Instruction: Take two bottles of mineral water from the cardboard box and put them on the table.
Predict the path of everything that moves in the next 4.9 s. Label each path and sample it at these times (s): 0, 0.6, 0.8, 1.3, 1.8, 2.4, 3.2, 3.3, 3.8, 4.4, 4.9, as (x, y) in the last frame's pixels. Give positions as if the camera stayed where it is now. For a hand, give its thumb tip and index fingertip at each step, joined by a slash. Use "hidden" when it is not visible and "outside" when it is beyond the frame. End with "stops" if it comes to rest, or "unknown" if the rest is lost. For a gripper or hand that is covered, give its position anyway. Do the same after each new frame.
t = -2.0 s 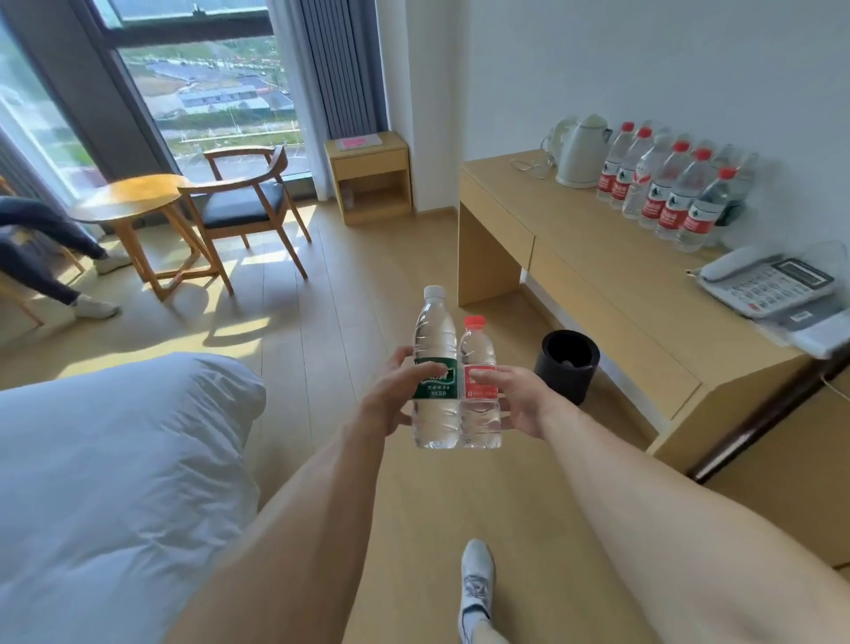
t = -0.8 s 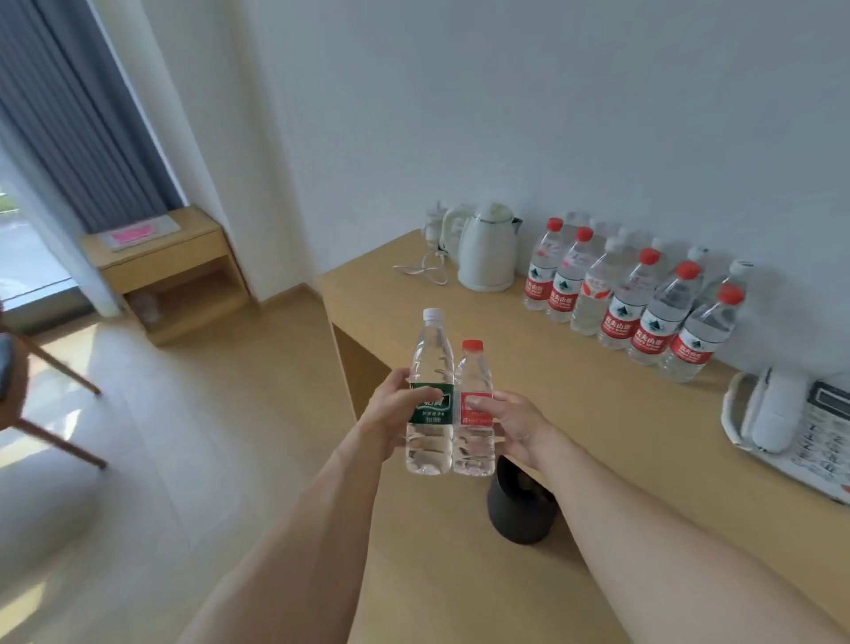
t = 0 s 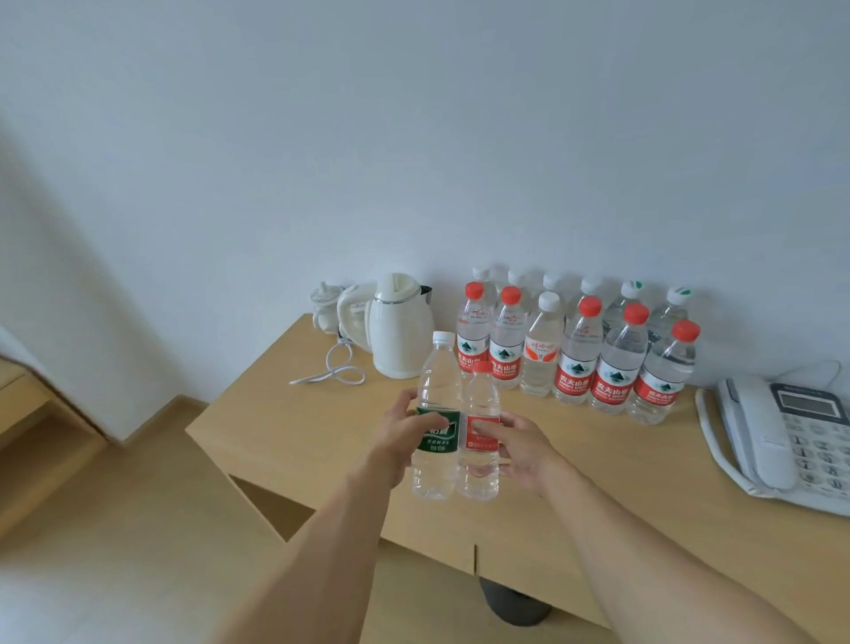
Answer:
green-label water bottle with white cap: (437, 424) (470, 382) (464, 378) (465, 377) (465, 373) (464, 359) stops
small red-label water bottle with red cap: (481, 437) (511, 396) (506, 393) (505, 394) (500, 388) (500, 375) stops
left hand: (445, 428)/(437, 398) (469, 402)/(468, 364) (460, 398)/(460, 361) (461, 397)/(460, 362) (465, 383)/(456, 343) (459, 370)/(459, 328) (461, 365)/(456, 337) (461, 365)/(456, 336) (456, 366)/(452, 339) (475, 401)/(476, 386) (586, 368)/(584, 358)
right hand: (470, 428)/(473, 425) (498, 401)/(511, 379) (490, 402)/(505, 377) (487, 401)/(505, 376) (485, 383)/(506, 361) (487, 368)/(506, 354) (486, 368)/(503, 353) (485, 367)/(504, 354) (489, 369)/(510, 348) (524, 404)/(547, 376) (606, 409)/(636, 383)

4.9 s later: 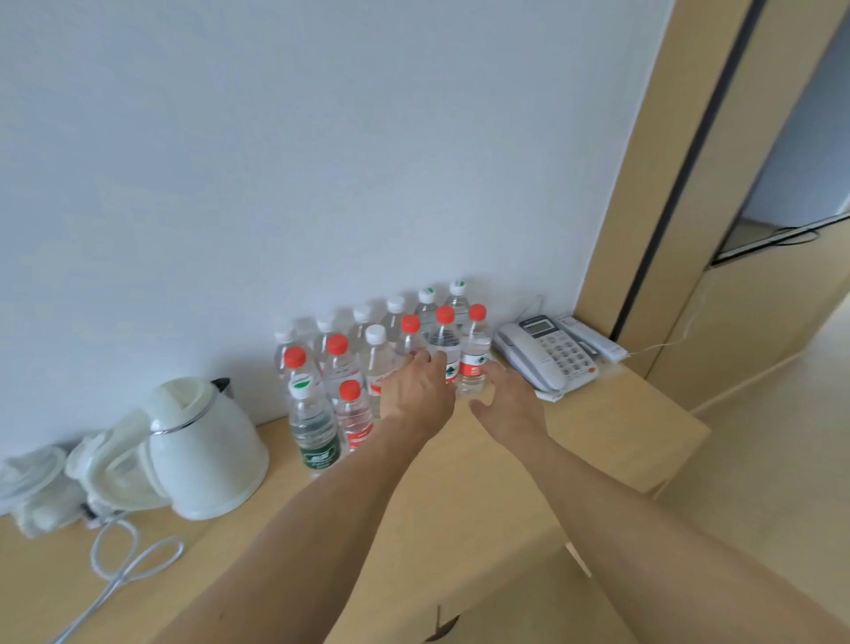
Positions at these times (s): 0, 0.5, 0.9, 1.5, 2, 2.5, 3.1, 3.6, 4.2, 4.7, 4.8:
left hand: (447, 377)/(438, 370) (689, 389)/(665, 368) outside outside outside outside outside outside outside outside outside
right hand: (472, 401)/(477, 368) (724, 410)/(738, 386) outside outside outside outside outside outside outside outside outside

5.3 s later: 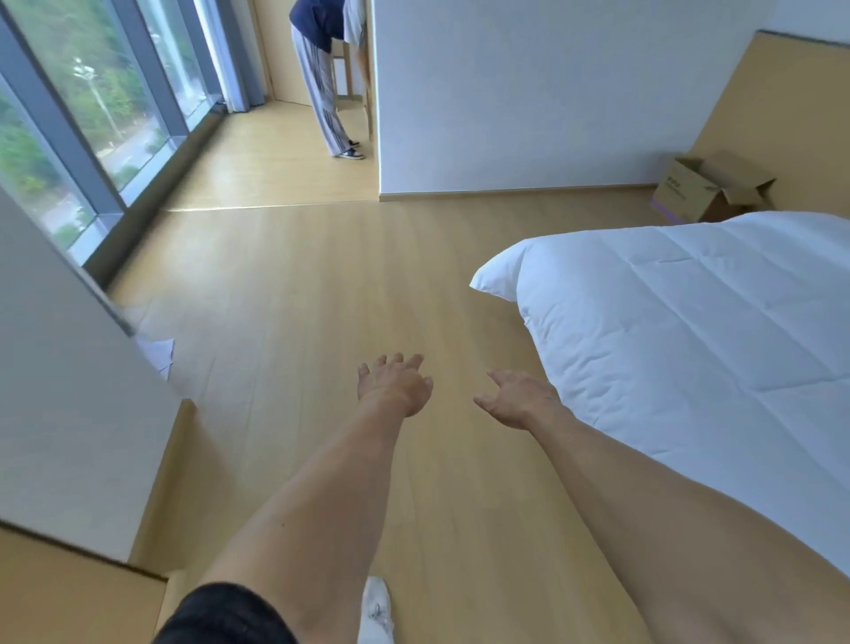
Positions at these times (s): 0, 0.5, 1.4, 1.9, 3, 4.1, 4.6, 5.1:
left hand: (428, 374)/(418, 352) (396, 280)/(392, 269) (403, 176)/(399, 174) (424, 139)/(426, 141) (501, 108)/(504, 109) (574, 100)/(580, 103) (613, 89)/(617, 90) (645, 98)/(650, 101)
right hand: (475, 392)/(491, 369) (431, 291)/(448, 282) (429, 193)/(440, 193) (444, 156)/(456, 157) (511, 118)/(522, 118) (583, 107)/(594, 111) (622, 101)/(633, 104) (653, 108)/(665, 111)

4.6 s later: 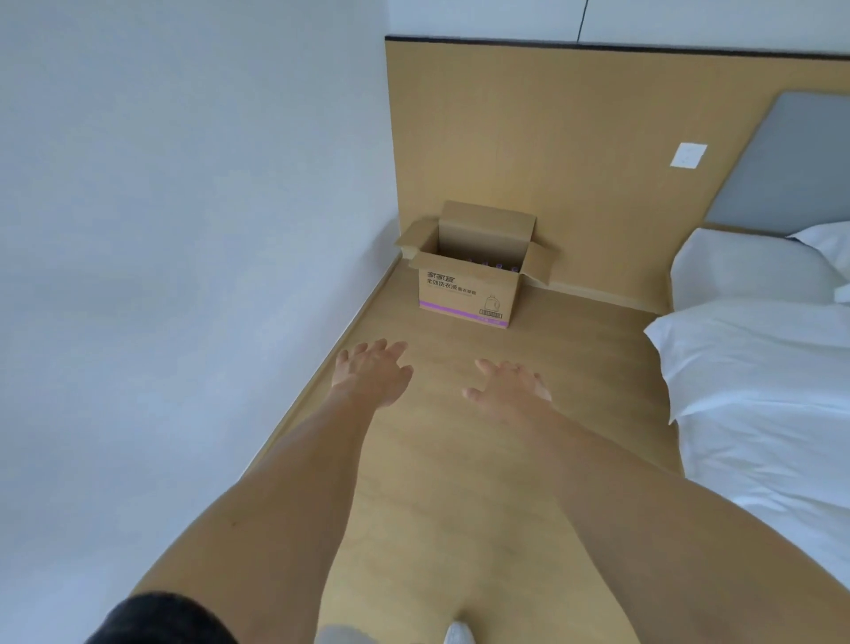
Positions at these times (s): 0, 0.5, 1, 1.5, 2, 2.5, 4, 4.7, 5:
left hand: (407, 363)/(403, 341) (436, 282)/(437, 273) (447, 225)/(452, 222) (448, 190)/(450, 189) (464, 180)/(465, 180) (467, 184)/(468, 185) (467, 280)/(464, 272) (466, 271)/(462, 268) (469, 249)/(466, 252)
right hand: (468, 387)/(480, 361) (481, 303)/(496, 289) (476, 234)/(492, 233) (474, 198)/(484, 200) (480, 188)/(491, 191) (476, 186)/(487, 190) (477, 281)/(488, 273) (474, 275)/(480, 274) (481, 251)/(481, 252)

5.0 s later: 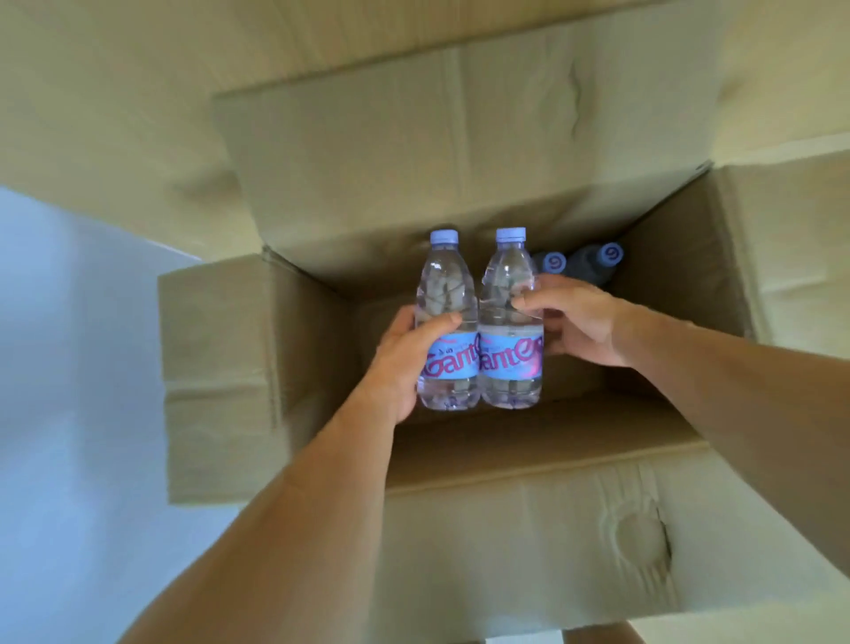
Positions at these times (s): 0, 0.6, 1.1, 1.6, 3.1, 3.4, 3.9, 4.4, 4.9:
Ganten water bottle with blue cap: (448, 325) outside hidden hidden hidden hidden hidden hidden hidden

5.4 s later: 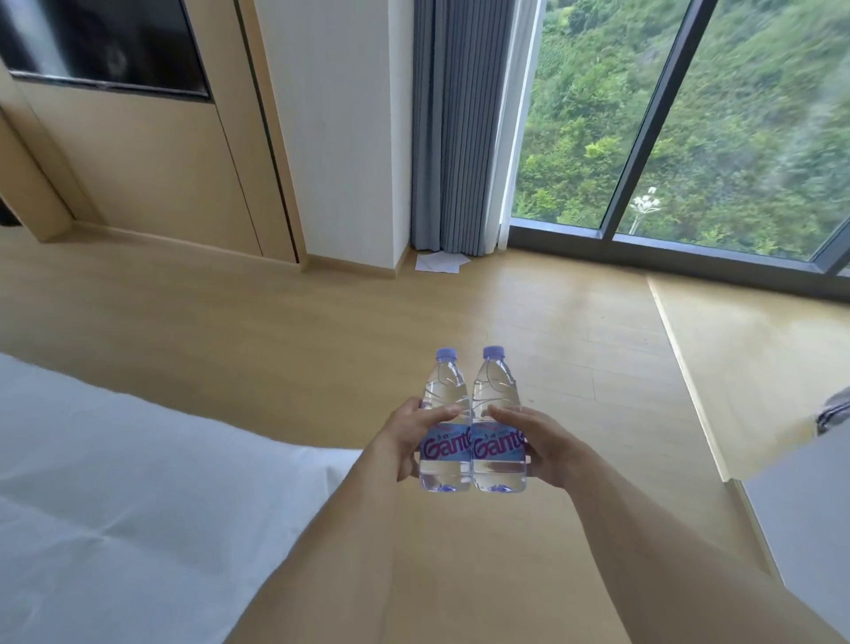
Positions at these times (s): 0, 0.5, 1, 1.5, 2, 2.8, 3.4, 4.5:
Ganten water bottle with blue cap: (446, 426) (402, 330) (372, 257) (317, 233) (232, 204) (130, 172) (66, 173) outside
Ganten water bottle with blue cap: (497, 425) (439, 329) (401, 249) (341, 224) (256, 195) (153, 168) (91, 169) outside
left hand: (463, 414)/(445, 414) (412, 318)/(400, 322) (379, 245)/(367, 252) (321, 220)/(312, 230) (235, 192)/(229, 203) (133, 163)/(128, 172) (67, 162)/(65, 175) outside
right hand: (482, 415)/(481, 420) (427, 320)/(429, 329) (392, 241)/(392, 258) (332, 214)/(334, 231) (247, 189)/(250, 199) (145, 164)/(148, 172) (79, 162)/(85, 176) outside

